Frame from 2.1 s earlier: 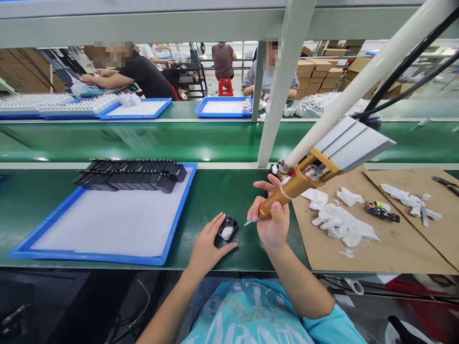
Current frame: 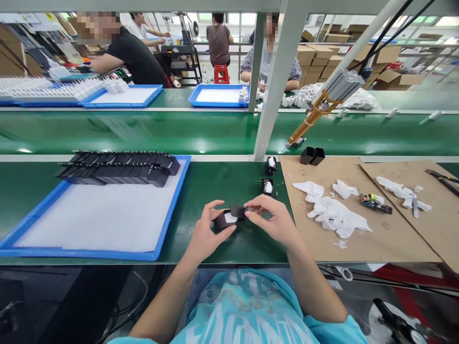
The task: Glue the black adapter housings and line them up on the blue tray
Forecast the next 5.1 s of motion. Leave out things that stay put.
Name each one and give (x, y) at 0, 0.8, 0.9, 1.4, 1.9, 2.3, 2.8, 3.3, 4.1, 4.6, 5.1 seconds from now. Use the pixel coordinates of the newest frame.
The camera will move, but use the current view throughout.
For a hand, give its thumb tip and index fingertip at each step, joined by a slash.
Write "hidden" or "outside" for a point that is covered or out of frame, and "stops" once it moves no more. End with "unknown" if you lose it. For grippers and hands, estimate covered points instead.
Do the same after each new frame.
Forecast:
gold and silver glue dispenser: (323, 105) (323, 105) (323, 105) (323, 105) (323, 105) (323, 105) (323, 105) (323, 105) (340, 177) (307, 176) (302, 178)
black adapter housing: (228, 219) (230, 224) (225, 217) (224, 215) (227, 217) (227, 217) (225, 215) (224, 215) (229, 222) (229, 230) (229, 230)
black adapter housing: hidden (280, 140) (280, 140) (251, 141) (234, 141) (226, 141) (227, 165) (231, 168) stops
left hand: (233, 225)/(224, 204) (237, 232)/(233, 215) (232, 223)/(228, 211) (226, 221)/(226, 209) (226, 226)/(229, 211) (225, 224)/(227, 210) (225, 222)/(225, 209) (226, 221)/(224, 209) (231, 228)/(227, 215) (232, 236)/(227, 223) (234, 236)/(228, 223)
right hand: (246, 213)/(242, 209) (266, 196)/(261, 181) (272, 181)/(270, 168) (226, 149)/(228, 142) unknown

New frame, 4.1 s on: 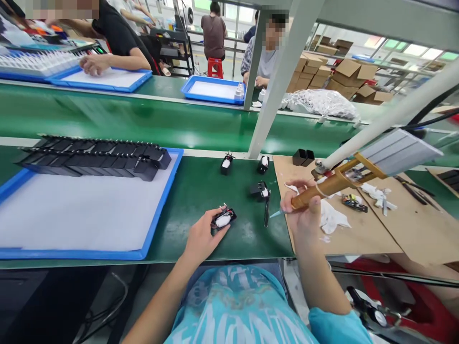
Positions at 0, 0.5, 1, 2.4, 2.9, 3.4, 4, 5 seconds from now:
gold and silver glue dispenser: (344, 176) (322, 171) (320, 172) (323, 170) (327, 169) (327, 169) (333, 171) (334, 172)
black adapter housing: (223, 219) (223, 227) (224, 227) (222, 216) (226, 218) (209, 208) (188, 197) hidden
left hand: (226, 224)/(222, 212) (227, 233)/(222, 220) (229, 233)/(223, 220) (228, 211)/(229, 204) (223, 220)/(230, 200) (229, 220)/(233, 214) (186, 191)/(192, 186) (210, 168)/(201, 148)
right hand: (314, 194)/(300, 182) (288, 201)/(269, 184) (294, 202)/(271, 182) (303, 196)/(284, 183) (306, 196)/(285, 187) (307, 195)/(287, 185) (313, 197)/(293, 187) (314, 200)/(298, 184)

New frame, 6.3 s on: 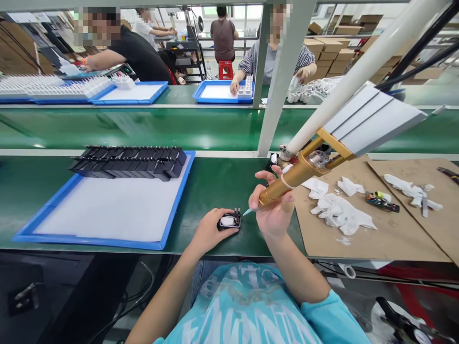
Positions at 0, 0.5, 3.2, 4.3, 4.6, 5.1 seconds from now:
gold and silver glue dispenser: (313, 161) (314, 164) (318, 178) (339, 166) (339, 166) (337, 173)
black adapter housing: (229, 221) (230, 221) hidden (144, 192) (135, 187) (133, 188)
left hand: (236, 227)/(234, 212) (239, 223)/(230, 218) (248, 221)/(246, 213) (149, 189)/(141, 172) (141, 178)/(124, 160) (240, 141)/(245, 128)
right hand: (292, 191)/(273, 176) (288, 195)/(266, 183) (312, 199)/(303, 184) (319, 197)/(301, 179) (320, 193)/(304, 178) (316, 198)/(304, 182)

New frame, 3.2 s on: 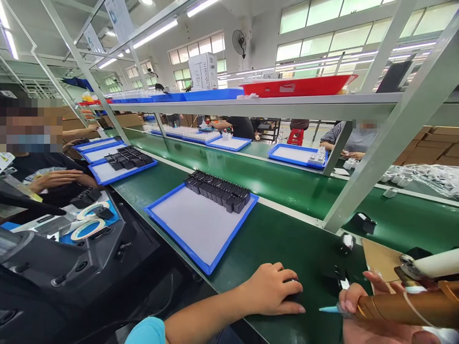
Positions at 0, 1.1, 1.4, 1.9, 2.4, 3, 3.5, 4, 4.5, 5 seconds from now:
gold and silver glue dispenser: (441, 308) outside outside outside outside outside outside outside (458, 290) (458, 287)
black adapter housing: hidden (220, 215) (213, 207) stops
black adapter housing: (364, 224) (364, 224) (364, 224) (364, 224) (309, 203) (293, 280) (293, 268) (294, 269) (288, 275) (286, 263)
left hand: (302, 304)/(299, 291) (222, 214)/(221, 198) (217, 202)/(214, 185) (305, 203)/(314, 192) (292, 209)/(289, 203) (280, 284)/(285, 261) (277, 273)/(275, 243) (277, 270)/(288, 258) (283, 286)/(280, 264) (267, 251)/(280, 264)
right hand: (428, 337)/(406, 302) (446, 339)/(403, 291) (447, 335)/(409, 292) (438, 339)/(409, 298) (434, 339)/(412, 299) (427, 333)/(411, 297) (424, 328)/(412, 296) (411, 317)/(402, 289) (393, 306)/(389, 278) (392, 302)/(379, 273)

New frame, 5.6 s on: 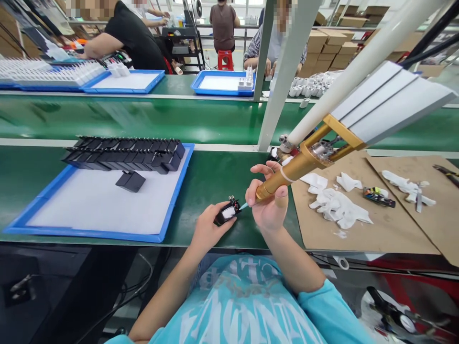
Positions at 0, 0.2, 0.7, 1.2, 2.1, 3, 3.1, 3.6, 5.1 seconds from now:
gold and silver glue dispenser: (316, 151) (318, 154) (319, 155) (315, 155) (329, 155) (334, 154) (335, 154) (334, 156) (334, 159)
black adapter housing: (131, 181) (131, 181) (131, 181) (131, 181) (131, 181) (131, 181) (131, 181) (121, 181) hidden
black adapter housing: (227, 212) (227, 213) (228, 213) (236, 215) (231, 206) (235, 211) (235, 210) (154, 182) hidden
left hand: (233, 217)/(230, 204) (233, 219)/(231, 205) (236, 219)/(232, 205) (243, 218)/(241, 205) (233, 206)/(239, 195) (236, 215)/(237, 208) (235, 214)/(236, 208) (162, 184)/(158, 176) (226, 144)/(228, 140)
right hand: (284, 186)/(269, 167) (283, 187)/(267, 170) (286, 188)/(270, 168) (277, 191)/(260, 178) (302, 185)/(286, 171) (303, 184)/(290, 171) (303, 184)/(291, 170) (308, 187)/(292, 167) (307, 189)/(296, 170)

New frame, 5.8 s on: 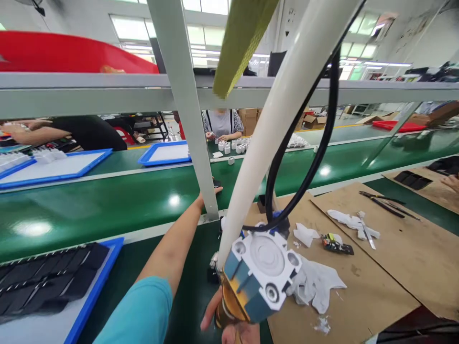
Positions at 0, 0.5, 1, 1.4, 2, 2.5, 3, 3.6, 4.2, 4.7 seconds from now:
gold and silver glue dispenser: (244, 291) (247, 275) (246, 269) (223, 279) (220, 285) (216, 293) (203, 310) (222, 278) (240, 268) (243, 268)
black adapter housing: (120, 328) outside hidden outside outside outside outside outside outside hidden
right hand: (208, 329)/(215, 266) (217, 337)/(215, 302) (210, 340)/(212, 302) outside/(191, 307) outside/(180, 311) outside/(175, 305) outside outside/(189, 301) (223, 329)/(207, 294) (224, 326)/(212, 292)

